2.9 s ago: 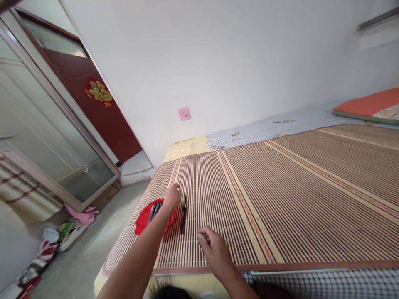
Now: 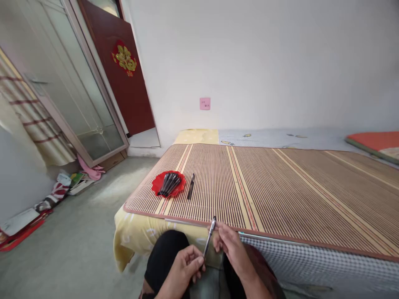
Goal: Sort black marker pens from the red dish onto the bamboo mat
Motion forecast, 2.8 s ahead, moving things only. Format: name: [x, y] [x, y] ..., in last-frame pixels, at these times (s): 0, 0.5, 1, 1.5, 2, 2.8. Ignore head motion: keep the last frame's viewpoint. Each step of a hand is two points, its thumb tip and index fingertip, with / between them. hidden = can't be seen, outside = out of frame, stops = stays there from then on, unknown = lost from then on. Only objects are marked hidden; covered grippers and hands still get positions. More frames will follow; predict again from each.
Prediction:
black marker pen: [209, 239] [208, 248] [202, 252] [204, 252] [204, 253] [204, 262]
black pen cap: [213, 223] [213, 234] [216, 235] [216, 239] [218, 238] [218, 234]
left hand: [205, 256]/[202, 262] [209, 250]/[208, 259] [206, 251]/[205, 252] [206, 250]/[207, 258] [209, 252]/[205, 258] [206, 247]/[210, 257]
right hand: [218, 226]/[211, 225] [211, 232]/[209, 237] [210, 234]/[209, 239] [205, 238]/[206, 243] [207, 236]/[208, 242] [213, 232]/[207, 232]

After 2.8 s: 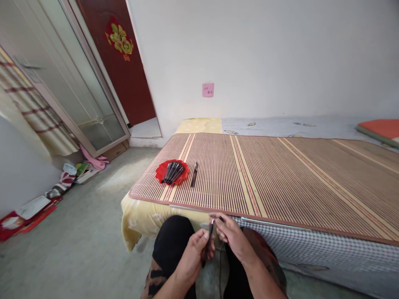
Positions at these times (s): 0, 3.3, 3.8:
black pen cap: [221, 219] [200, 167] [198, 166]
right hand: [217, 217]/[211, 217] [201, 171]/[198, 166] [201, 171]/[198, 166]

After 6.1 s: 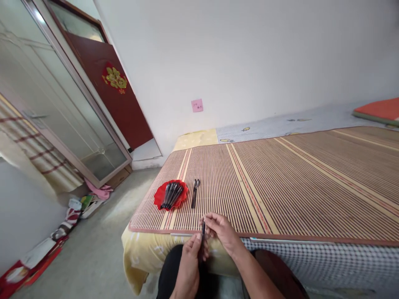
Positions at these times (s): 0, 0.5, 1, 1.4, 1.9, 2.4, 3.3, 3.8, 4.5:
black marker pen: [203, 237] [209, 231] [196, 236] [195, 226] [197, 226] [196, 204] [205, 202] hidden hidden
thin pen ink refill: hidden hidden [221, 214] [210, 219] [211, 221] [215, 217] [217, 215] [215, 222] [216, 223]
left hand: [203, 233]/[207, 242] [212, 232]/[209, 241] [208, 237]/[207, 242] [209, 229]/[205, 234] [210, 231]/[206, 237] [198, 204]/[200, 204] [207, 218]/[211, 207] [206, 213]/[205, 201] [206, 209]/[204, 198]
right hand: [203, 218]/[202, 224] [210, 213]/[208, 213] [229, 198]/[228, 199] [215, 206]/[212, 207] [215, 209]/[212, 210] [218, 202]/[218, 206] [218, 202]/[217, 207] [217, 204]/[217, 209] [216, 205]/[216, 209]

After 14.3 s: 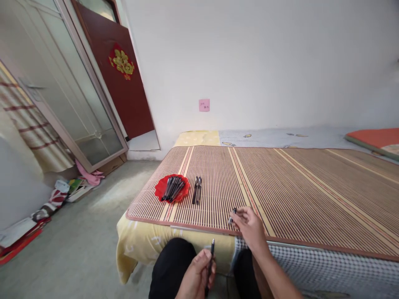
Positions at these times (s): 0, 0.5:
black pen cap: [233, 216] [214, 187]
right hand: [230, 211]/[236, 212] [213, 189]/[213, 190]

